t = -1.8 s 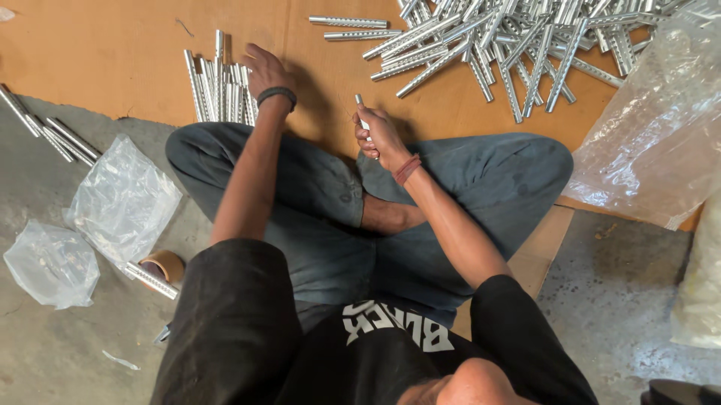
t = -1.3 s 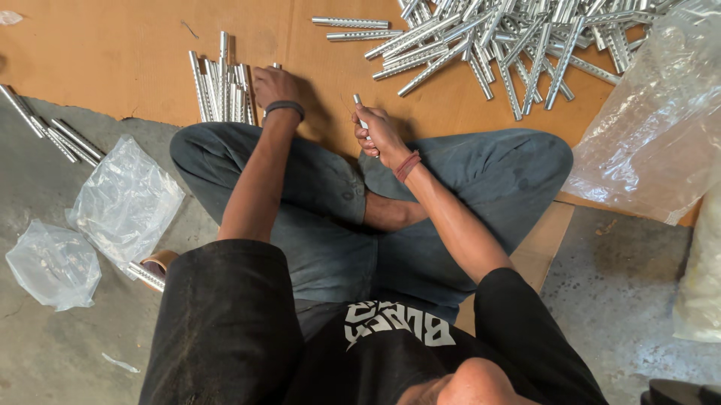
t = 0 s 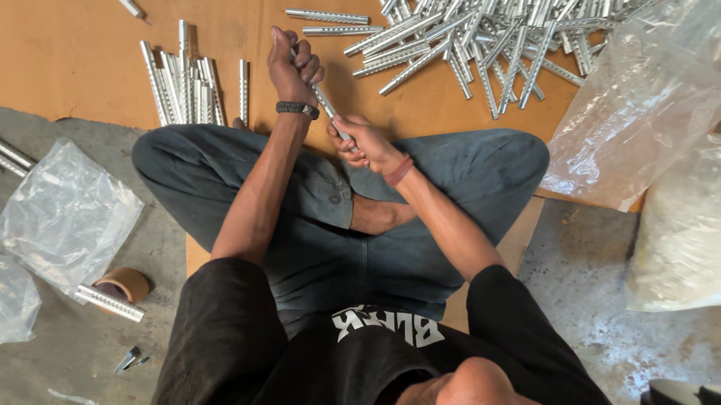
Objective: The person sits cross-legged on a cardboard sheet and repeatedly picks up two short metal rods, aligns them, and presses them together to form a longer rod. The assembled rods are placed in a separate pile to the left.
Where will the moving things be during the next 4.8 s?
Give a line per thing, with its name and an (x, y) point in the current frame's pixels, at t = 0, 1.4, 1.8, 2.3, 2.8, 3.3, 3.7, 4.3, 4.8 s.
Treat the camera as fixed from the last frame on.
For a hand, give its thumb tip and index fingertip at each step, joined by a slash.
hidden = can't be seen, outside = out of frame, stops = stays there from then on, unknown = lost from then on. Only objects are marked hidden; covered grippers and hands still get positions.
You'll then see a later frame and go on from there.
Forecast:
small metal pin tool: (345, 135) (336, 111) (338, 121) (337, 114) (336, 110) (339, 113) (337, 110) (343, 115) (341, 107)
perforated metal tube: (243, 92) (247, 80) (294, 66) (302, 39) hidden hidden hidden hidden hidden
perforated metal tube: hidden hidden hidden hidden hidden (198, 89) (225, 77) (309, 54) (325, 32)
left hand: (272, 34)/(295, 46) (249, 47)/(234, 46) (268, 36)/(281, 37) (291, 10)/(291, 6) unknown
right hand: (334, 116)/(337, 136) (331, 110)/(341, 125) (326, 116)/(338, 130) (334, 111)/(336, 131) (334, 107)/(337, 126) (336, 109)/(338, 128) (334, 108)/(339, 126) (339, 105)/(340, 122) (336, 108)/(344, 120)

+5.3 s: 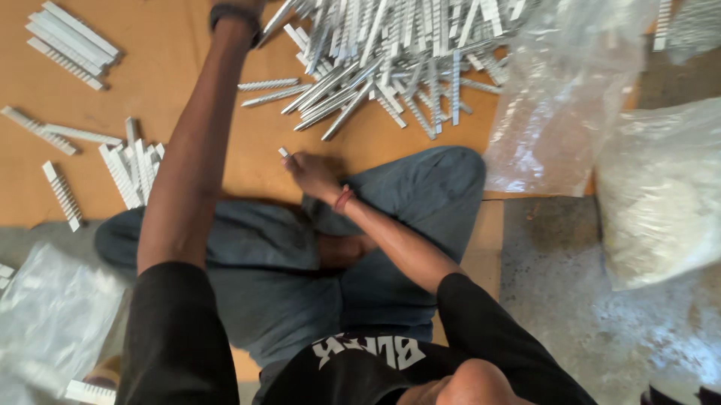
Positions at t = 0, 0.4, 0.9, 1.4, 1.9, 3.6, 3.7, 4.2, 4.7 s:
perforated metal tube: hidden hidden (201, 127) (239, 137) (245, 99) hidden hidden hidden hidden
perforated metal tube: hidden hidden hidden hidden hidden hidden hidden (233, 121) (249, 129)
left hand: outside (159, 150)/(146, 150) (156, 85)/(166, 93) (183, 109)/(196, 104) (251, 106)/(244, 104) unknown

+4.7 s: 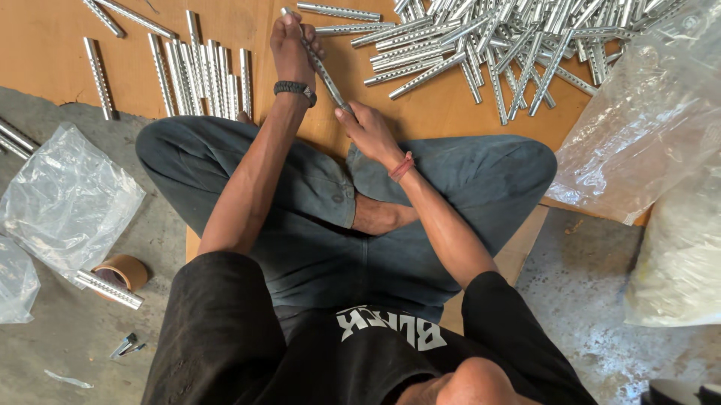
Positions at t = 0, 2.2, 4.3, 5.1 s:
right hand: (338, 111)/(348, 123) (358, 93)/(350, 111) (337, 107)/(343, 116) (338, 105)/(346, 121)

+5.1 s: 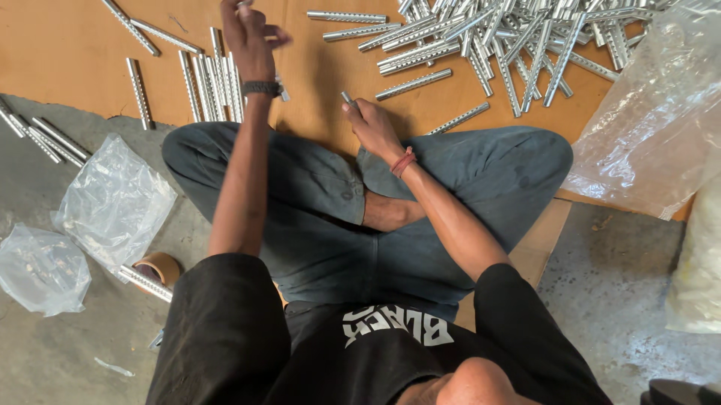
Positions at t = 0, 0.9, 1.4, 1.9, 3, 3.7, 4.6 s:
perforated metal tube: (264, 52) (323, 70) (340, 23) hidden hidden hidden hidden
perforated metal tube: hidden (250, 94) (250, 94) hidden (315, 59) outside hidden
left hand: (250, 13)/(251, 9) (287, 32)/(303, 31) outside outside (297, 29)/(304, 29) outside (229, 50)/(221, 50)
right hand: (346, 105)/(355, 120) (346, 109)/(353, 125) (356, 104)/(353, 123) (358, 99)/(357, 117) (346, 107)/(349, 124) (359, 98)/(355, 120) (361, 93)/(354, 113)

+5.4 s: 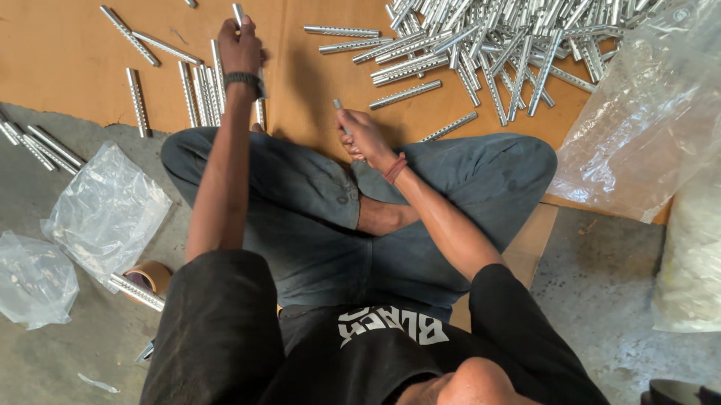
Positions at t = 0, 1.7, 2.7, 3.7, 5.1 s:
small metal pin tool: (342, 118) (350, 123) (348, 123) (349, 124) (356, 131)
perforated metal tube: (260, 113) (260, 113) (313, 75) hidden hidden
left hand: (250, 26)/(249, 33) outside (296, 52)/(298, 49) unknown

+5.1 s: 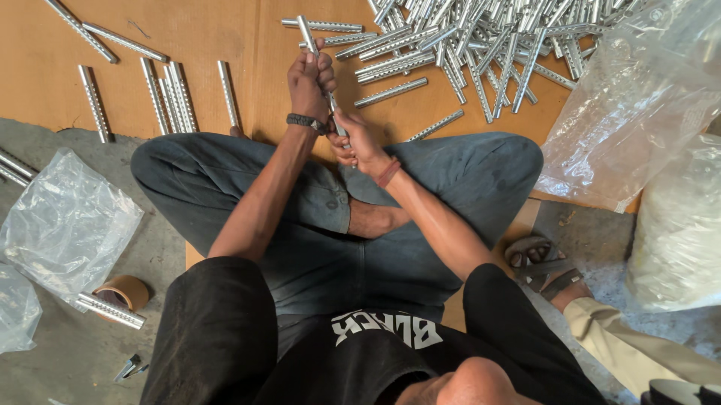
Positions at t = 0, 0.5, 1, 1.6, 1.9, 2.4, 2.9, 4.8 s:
small metal pin tool: (341, 132) (332, 121) (332, 116) (329, 117) (334, 120) (334, 119) (340, 117) (343, 117)
perforated metal tube: (319, 65) (325, 13) hidden hidden hidden hidden hidden hidden
perforated metal tube: (229, 94) (229, 94) (229, 94) (270, 63) (304, 73) (330, 22) hidden hidden
perforated metal tube: hidden hidden hidden (197, 96) (197, 96) (197, 96) (197, 96) (318, 35)
left hand: (311, 53)/(318, 45) outside outside (253, 33)/(245, 28) (277, 39)/(282, 39) outside unknown
right hand: (340, 111)/(339, 131) (329, 120)/(337, 139) (329, 113)/(333, 132) (323, 115)/(328, 133) (325, 114)/(330, 132) (340, 108)/(337, 131) (339, 101)/(336, 122) (347, 105)/(345, 127)

